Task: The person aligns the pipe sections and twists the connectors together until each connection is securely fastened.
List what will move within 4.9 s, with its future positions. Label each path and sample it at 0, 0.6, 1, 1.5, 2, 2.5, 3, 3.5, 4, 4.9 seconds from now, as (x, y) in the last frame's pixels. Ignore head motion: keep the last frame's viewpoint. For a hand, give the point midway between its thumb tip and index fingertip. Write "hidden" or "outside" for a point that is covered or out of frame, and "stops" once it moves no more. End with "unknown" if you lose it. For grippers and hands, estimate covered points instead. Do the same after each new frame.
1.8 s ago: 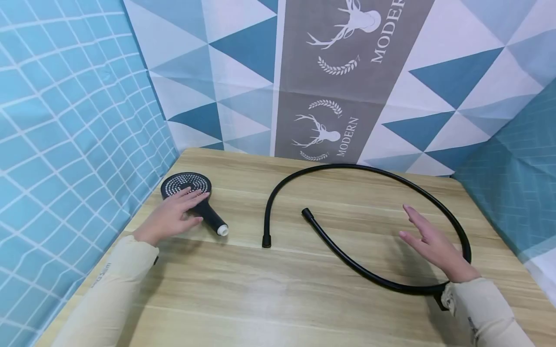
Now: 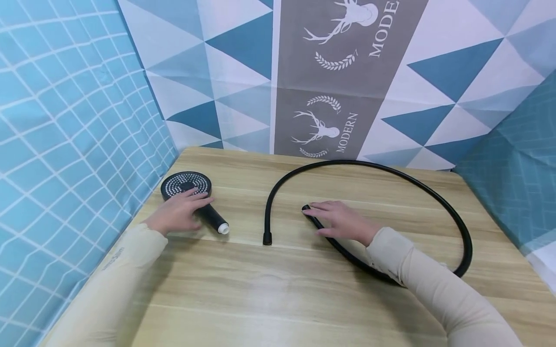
black handheld shower head: (189, 187) (188, 188) (187, 192) (182, 202) (172, 212) (170, 214) (165, 219) (155, 216) (143, 202) (137, 192)
left hand: (199, 213) (209, 220) (213, 223) (222, 221) (227, 222) (230, 221) (231, 217) (223, 213) (216, 203) (218, 193)
right hand: (307, 224) (288, 228) (269, 236) (264, 237) (260, 241) (258, 241) (258, 241) (262, 243) (260, 244) (258, 195)

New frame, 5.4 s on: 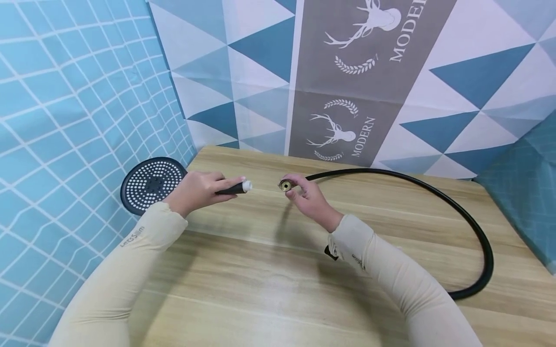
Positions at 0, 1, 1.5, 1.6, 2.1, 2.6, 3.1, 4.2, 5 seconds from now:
black handheld shower head: (161, 186) (152, 172) (154, 171) (158, 170) (159, 170) (159, 169) (162, 170) (155, 166) (157, 165)
black shower hose: (442, 194) (455, 202) (455, 203) (457, 203) (459, 202) (459, 200) (462, 200) (468, 203) (465, 203)
left hand: (233, 189) (234, 187) (236, 188) (238, 189) (239, 191) (240, 194) (244, 198) (241, 195) (239, 192)
right hand: (279, 188) (256, 195) (254, 196) (254, 196) (252, 197) (251, 199) (258, 203) stops

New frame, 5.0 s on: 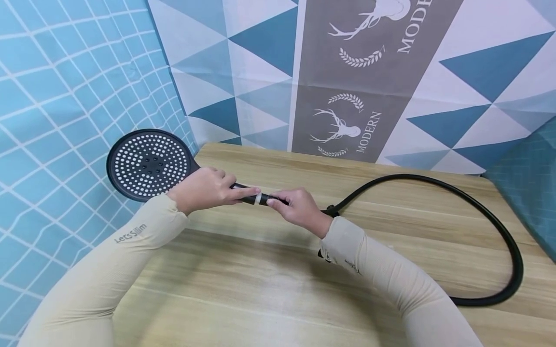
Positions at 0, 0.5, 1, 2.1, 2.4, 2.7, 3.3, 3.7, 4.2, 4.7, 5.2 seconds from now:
black shower hose: (479, 205) (482, 208) (486, 211) stops

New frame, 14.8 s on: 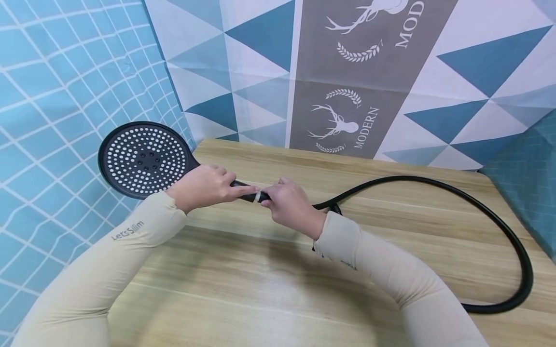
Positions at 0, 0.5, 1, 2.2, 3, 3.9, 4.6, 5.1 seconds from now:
black handheld shower head: (150, 162) (155, 164) (146, 163) (134, 161) (132, 160) (139, 164) (140, 161) (143, 161)
black shower hose: (486, 209) (486, 210) (490, 222) (487, 222) (486, 222) (489, 221) stops
left hand: (237, 187) (239, 188) (241, 179) (228, 184) (222, 181) (227, 183) stops

